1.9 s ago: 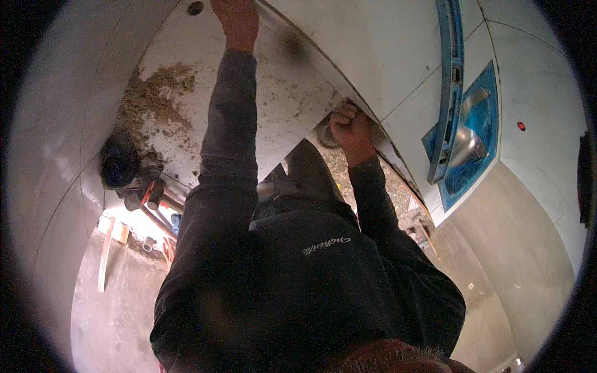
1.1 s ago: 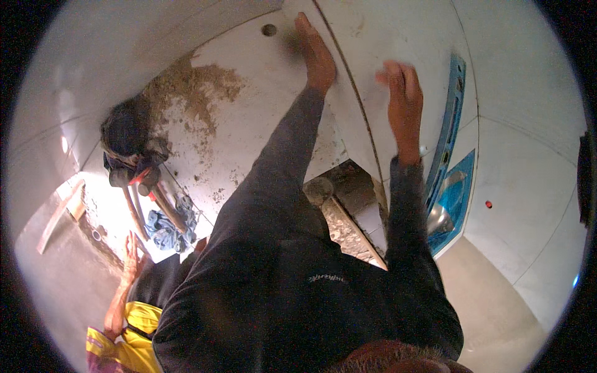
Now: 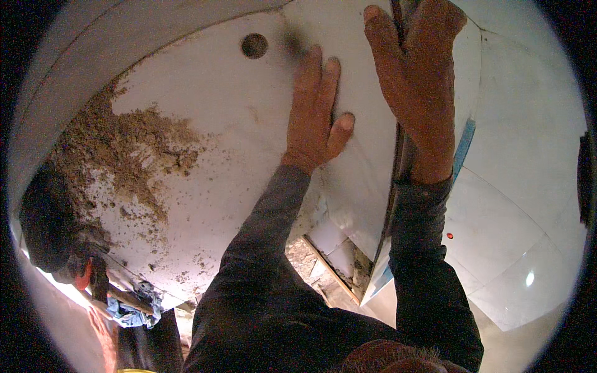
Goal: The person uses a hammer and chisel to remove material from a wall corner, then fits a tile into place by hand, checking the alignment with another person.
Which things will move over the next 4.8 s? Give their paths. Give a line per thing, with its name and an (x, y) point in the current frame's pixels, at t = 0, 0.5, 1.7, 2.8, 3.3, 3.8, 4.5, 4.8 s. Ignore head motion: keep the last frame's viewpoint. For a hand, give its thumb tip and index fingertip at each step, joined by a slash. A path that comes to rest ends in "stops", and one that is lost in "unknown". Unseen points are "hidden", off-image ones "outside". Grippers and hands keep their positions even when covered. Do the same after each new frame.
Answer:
long white ceramic tile: (359, 140) (356, 134) (361, 138) (358, 148) (359, 161) (284, 171) (190, 362) outside
left hand: (355, 119)/(335, 61) (351, 113)/(325, 57) (400, 95)/(360, 19) (420, 154)/(375, 86) (391, 145)/(361, 88) (268, 189)/(254, 176) outside/(156, 366) outside
right hand: (381, 18)/outside outside (443, 8)/(443, 2) (436, 5)/(432, 0) (437, 2)/outside outside unknown

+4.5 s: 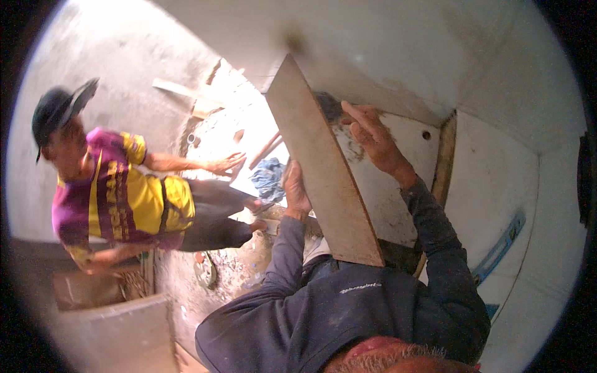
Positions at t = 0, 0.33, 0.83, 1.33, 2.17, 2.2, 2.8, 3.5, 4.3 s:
long white ceramic tile: (322, 168) (265, 175) (236, 195) (243, 199) (243, 204) (243, 205) (236, 199) (228, 221) (218, 208)
left hand: (294, 163)/(308, 152) (246, 180)/(258, 165) (222, 200)/(230, 185) (227, 203)/(235, 188) (223, 212)/(232, 195) (222, 212)/(232, 195) (219, 205)/(229, 186) (213, 218)/(219, 200) (201, 202)/(205, 203)
right hand: (353, 125)/(346, 103) (217, 93)/(213, 81) (173, 129)/(174, 127) (186, 145)/(192, 147) (178, 152)/(173, 141) (181, 154)/(175, 143) (216, 190)/(205, 175) (181, 208)/(168, 194) (392, 214)/(395, 210)

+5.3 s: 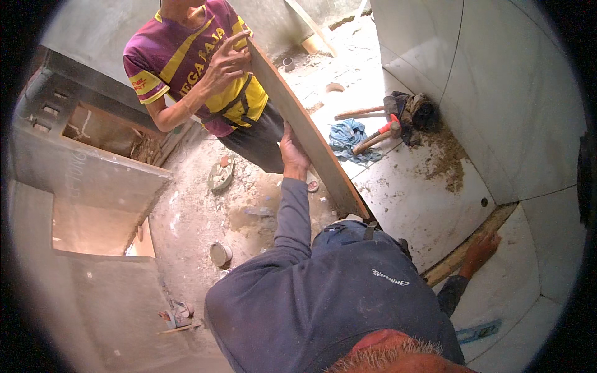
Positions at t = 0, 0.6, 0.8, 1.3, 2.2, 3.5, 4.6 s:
long white ceramic tile: (306, 135) (309, 139) (312, 134) (300, 143) (259, 138) hidden hidden
left hand: (285, 123)/(300, 118) (283, 125)/(299, 117) (287, 121)/(301, 114) (278, 131)/(295, 125) (260, 116)/(264, 122) (403, 175)/(411, 164) (400, 168)/(408, 157)
right hand: (483, 236)/(494, 229) (482, 235)/(491, 229) (481, 224)/(491, 217) (300, 161)/(279, 130) (406, 232)/(420, 228) (480, 206)/(488, 212) (449, 175)/(458, 176)

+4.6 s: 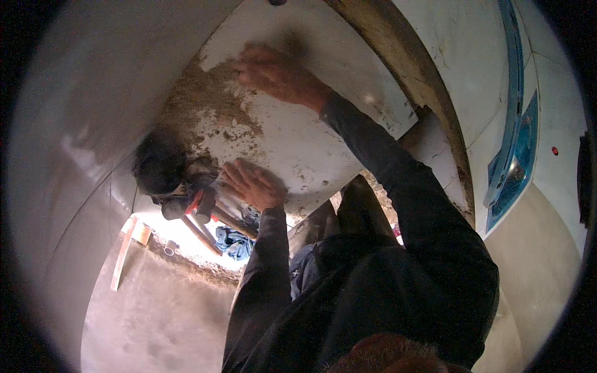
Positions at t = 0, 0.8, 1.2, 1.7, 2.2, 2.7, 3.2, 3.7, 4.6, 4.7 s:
chisel with orange hand guard: (195, 203) (195, 203) (195, 203) (195, 203) (195, 203) (195, 203) (195, 203) (195, 203) (235, 225) (243, 231)
club hammer with wooden handle: (212, 210) (212, 210) (212, 210) (212, 210) (212, 210) (212, 210) (212, 210) (212, 210) (335, 171) (376, 181)
left hand: (257, 168)/(235, 159) (262, 167)/(240, 156) (263, 165)/(241, 154) (261, 166)/(238, 155) (262, 166)/(240, 156) (262, 167)/(239, 157) (264, 162)/(244, 147) (214, 221)/(208, 217) (249, 217)/(238, 206) (249, 223)/(233, 209)
right hand: (245, 89)/(239, 64) (250, 3)/outside outside outside outside outside (339, 112)/(338, 106) (271, 195)/(267, 189) (340, 194)/(334, 174) (372, 202)/(364, 188)

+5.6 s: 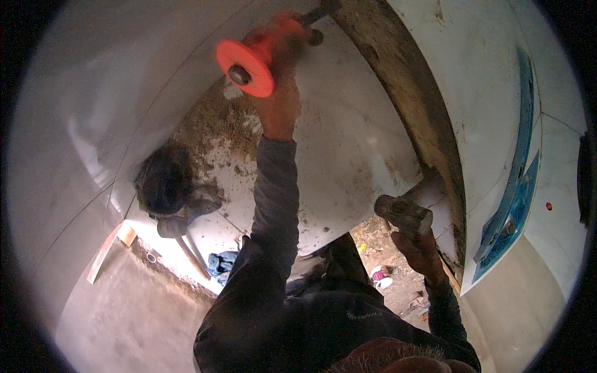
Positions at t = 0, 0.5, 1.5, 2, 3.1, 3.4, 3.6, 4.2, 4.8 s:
chisel with orange hand guard: (269, 47) (275, 38) (290, 27) (320, 32) (357, 51) (361, 52) (355, 54) (363, 47) (304, 52)
club hammer with wooden handle: (404, 215) (360, 182) (223, 92) (212, 198) (377, 131) (374, 133) (383, 210) (398, 155) (367, 151)
left hand: (291, 46)/(274, 29) (293, 32)/(274, 21) (325, 57)/(306, 40) (337, 121)/(317, 99) (379, 74)/(369, 51) (385, 75)/(374, 54) (379, 73)/(372, 55) (380, 70)/(373, 45) (338, 68)/(330, 55)
right hand: (394, 237)/(390, 213) (364, 203)/(362, 167) (278, 140)/(268, 93) (309, 187)/(316, 146) (383, 154)/(391, 143) (384, 157)/(388, 142) (387, 172)/(390, 159) (389, 162)/(395, 142) (362, 174)/(371, 145)

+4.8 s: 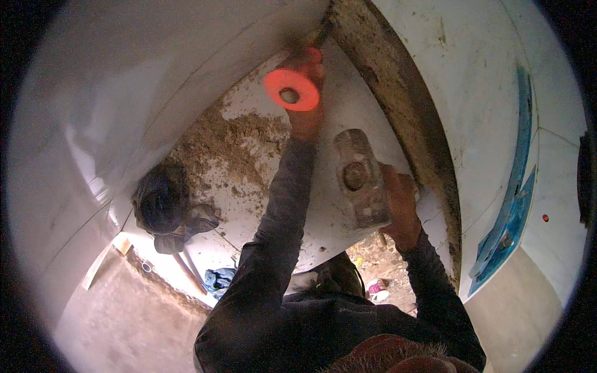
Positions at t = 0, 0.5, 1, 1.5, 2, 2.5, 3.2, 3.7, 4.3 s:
chisel with orange hand guard: (301, 73) (324, 75) (349, 75) (365, 80) (350, 86) (295, 78) (331, 81) (352, 87) (343, 85)
club hammer with wooden handle: (363, 179) (335, 205) (367, 164) (386, 148) (400, 188) (352, 197) (334, 174) (365, 165) (392, 209)
left hand: (335, 89)/(327, 76) (343, 94)/(339, 77) (362, 97)/(362, 79) (378, 94)/(377, 78) (369, 98)/(367, 80) (324, 76)/(319, 61) (349, 92)/(343, 78) (366, 108)/(364, 90) (365, 103)/(359, 62)
right hand: (358, 200)/(367, 172) (345, 187)/(350, 171) (371, 173)/(377, 157) (370, 175)/(380, 149) (372, 203)/(386, 185) (344, 206)/(355, 178) (345, 179)/(352, 166) (368, 182)/(375, 166) (370, 207)/(386, 185)

